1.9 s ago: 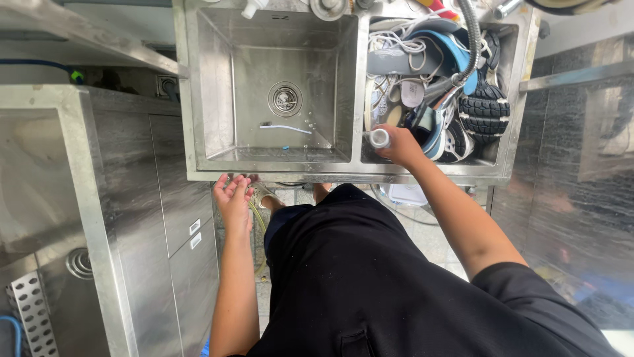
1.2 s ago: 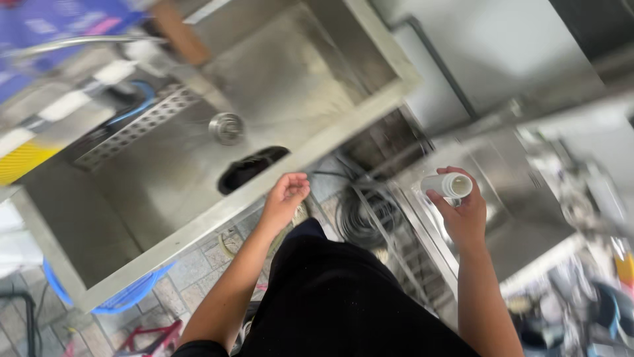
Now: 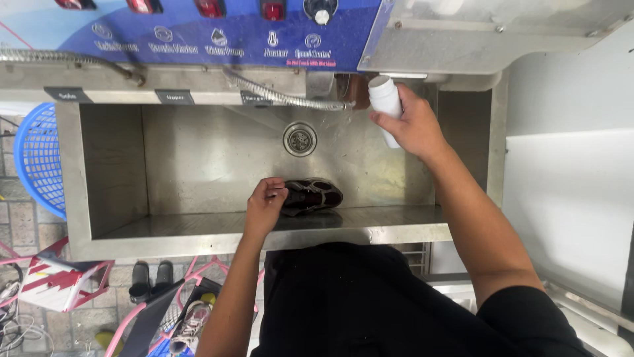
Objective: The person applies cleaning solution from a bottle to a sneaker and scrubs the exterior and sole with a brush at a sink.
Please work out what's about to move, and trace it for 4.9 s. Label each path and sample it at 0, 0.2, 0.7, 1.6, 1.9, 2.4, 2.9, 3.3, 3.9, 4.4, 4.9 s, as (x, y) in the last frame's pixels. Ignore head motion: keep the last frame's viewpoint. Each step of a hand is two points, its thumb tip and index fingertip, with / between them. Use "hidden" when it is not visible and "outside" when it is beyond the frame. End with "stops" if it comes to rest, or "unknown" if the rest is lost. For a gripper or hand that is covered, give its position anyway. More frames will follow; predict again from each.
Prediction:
white plastic bottle: (387, 109) (392, 107) (394, 104) (393, 105) (392, 105) (391, 103) (391, 104) (388, 102) (428, 163) outside outside
left hand: (286, 187)/(282, 178) (323, 164)/(325, 142) (359, 131)/(361, 99) (319, 100)/(342, 94) (319, 100)/(341, 92) (323, 95)/(344, 81) (327, 102)/(345, 82) (329, 99)/(347, 82) (337, 96)/(344, 92) (323, 127)/(329, 124) (354, 203)/(354, 198)
right hand: (374, 116)/(384, 94) (377, 114)/(387, 92) (379, 115)/(393, 92) (377, 115)/(393, 97) (376, 114)/(395, 98) (375, 112)/(394, 95) (375, 114)/(396, 98) (377, 118)/(398, 98) (409, 169)/(434, 152) outside outside

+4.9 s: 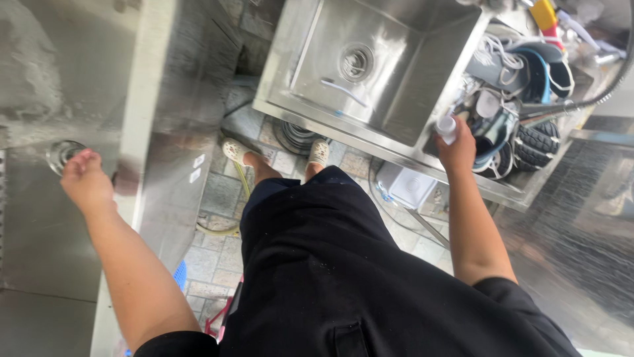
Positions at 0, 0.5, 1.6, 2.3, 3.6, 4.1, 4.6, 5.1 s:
white plastic bottle: (447, 129) hidden (305, 104) outside outside outside outside outside
left hand: (95, 155)/(92, 151) (114, 202)/(106, 190) outside outside outside outside outside outside
right hand: (435, 136)/(451, 120) (435, 144)/(432, 132) (302, 109)/(315, 74) outside outside outside outside outside

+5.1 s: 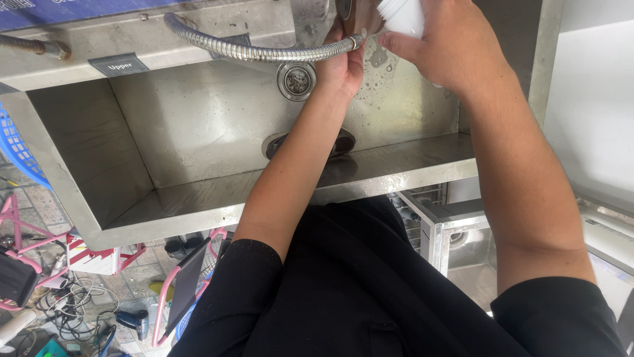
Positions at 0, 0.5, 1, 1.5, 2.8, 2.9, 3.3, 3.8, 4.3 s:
white plastic bottle: (406, 22) (406, 21) (405, 22) (400, 25) (453, 113) (457, 112) (467, 107) stops
maroon and silver sneaker: (311, 146) (311, 146) (311, 146) (311, 146) (325, 127) (330, 119) (367, 92) (380, 117) (384, 130)
left hand: (339, 23)/(345, 12) (336, 15)/(347, 11) (337, 14)/(350, 11) (337, 17)/(346, 10) (300, 133)/(298, 129) (310, 127)/(304, 125) (381, 119)/(361, 124) (370, 83)/(377, 83) (360, 75)/(382, 88)
right hand: (389, 43)/(408, 1) (389, 46)/(409, 1) (390, 49)/(411, 4) (402, 50)/(427, 15) (450, 131)/(464, 100) (446, 130)/(460, 101) (380, 129)/(386, 103) (402, 144)/(396, 130) (417, 152)/(403, 147)

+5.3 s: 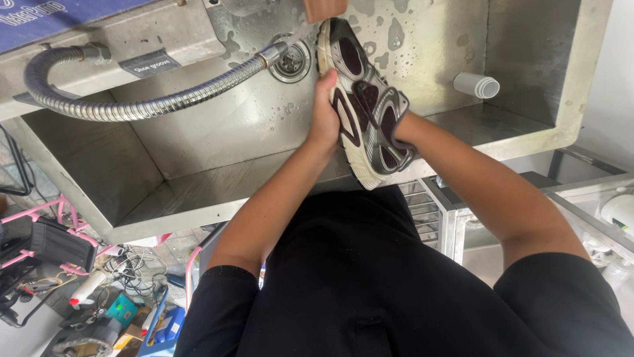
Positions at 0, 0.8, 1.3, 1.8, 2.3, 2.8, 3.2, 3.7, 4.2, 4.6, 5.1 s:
maroon and silver sneaker: (365, 107) (345, 105) (353, 101) (356, 105) (354, 102) (331, 110) (333, 112) (331, 112) (324, 118) (321, 123) (325, 106)
left hand: (330, 70)/(351, 69) (303, 69)/(333, 62) (318, 77)/(344, 77) (327, 92)/(348, 88) (327, 85)/(346, 76) (320, 57)/(345, 63) (325, 58)/(346, 65) (327, 58)/(350, 66) (323, 65)/(348, 71) (325, 68)/(346, 86) (307, 65)/(336, 71)
right hand: (355, 116)/(348, 109) (415, 41)/(408, 33) (375, 130)/(374, 117) (367, 151)/(368, 131) (366, 153)/(358, 129) (353, 138)/(341, 122) (352, 131)/(339, 94) (345, 136)/(329, 104) (346, 140)/(332, 116) (340, 144)/(320, 122) (360, 121)/(347, 111)

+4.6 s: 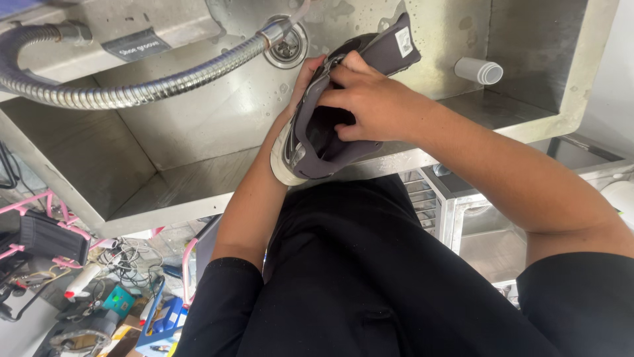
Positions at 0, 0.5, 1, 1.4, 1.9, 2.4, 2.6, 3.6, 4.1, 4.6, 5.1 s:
maroon and silver sneaker: (325, 114) (332, 96) (375, 88) (375, 92) (374, 90) (371, 83) (369, 82) (369, 60) (366, 82) (357, 82) (360, 81)
left hand: (324, 54)/(347, 73) (305, 51)/(335, 57) (338, 66)/(329, 25) (313, 22)/(342, 13) (312, 14)/(338, 7) (317, 9)/(340, 6) (313, 7)/(337, 4) outside/(341, 2) (298, 3)/(327, 8) (294, 12)/(305, 5) (295, 12)/(307, 2)
right hand: (341, 135)/(320, 112) (361, 110)/(348, 100) (362, 70)/(351, 68) (365, 69)/(354, 68) (368, 55)/(357, 55) (362, 54)/(351, 55) (360, 55)/(349, 54) (354, 35)/(344, 40) (354, 62)/(343, 65) (343, 65)/(332, 69) (344, 67)/(332, 70)

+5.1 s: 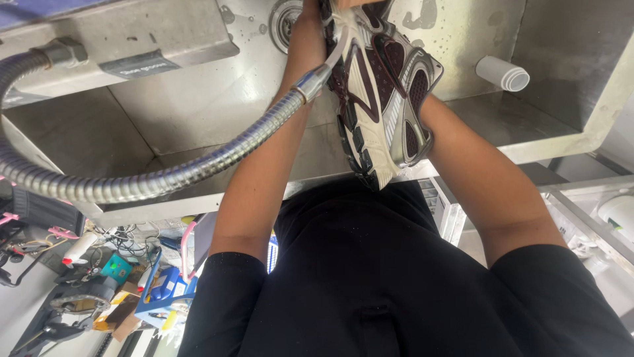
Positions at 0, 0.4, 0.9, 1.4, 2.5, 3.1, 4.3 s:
maroon and silver sneaker: (381, 87) (385, 89) (398, 94) (401, 79) (383, 88) (393, 99) (377, 52)
left hand: (319, 11)/outside (327, 16)/(332, 2) (354, 21)/(345, 3) (333, 6)/(354, 5) (324, 6)/(358, 13) (335, 25)/(364, 15) outside
right hand: (364, 68)/(351, 70) (365, 67)/(352, 69) (380, 65)/(367, 67) (385, 47)/(371, 49) (379, 60)/(365, 59) (391, 78)/(377, 76) (417, 47)/(401, 43)

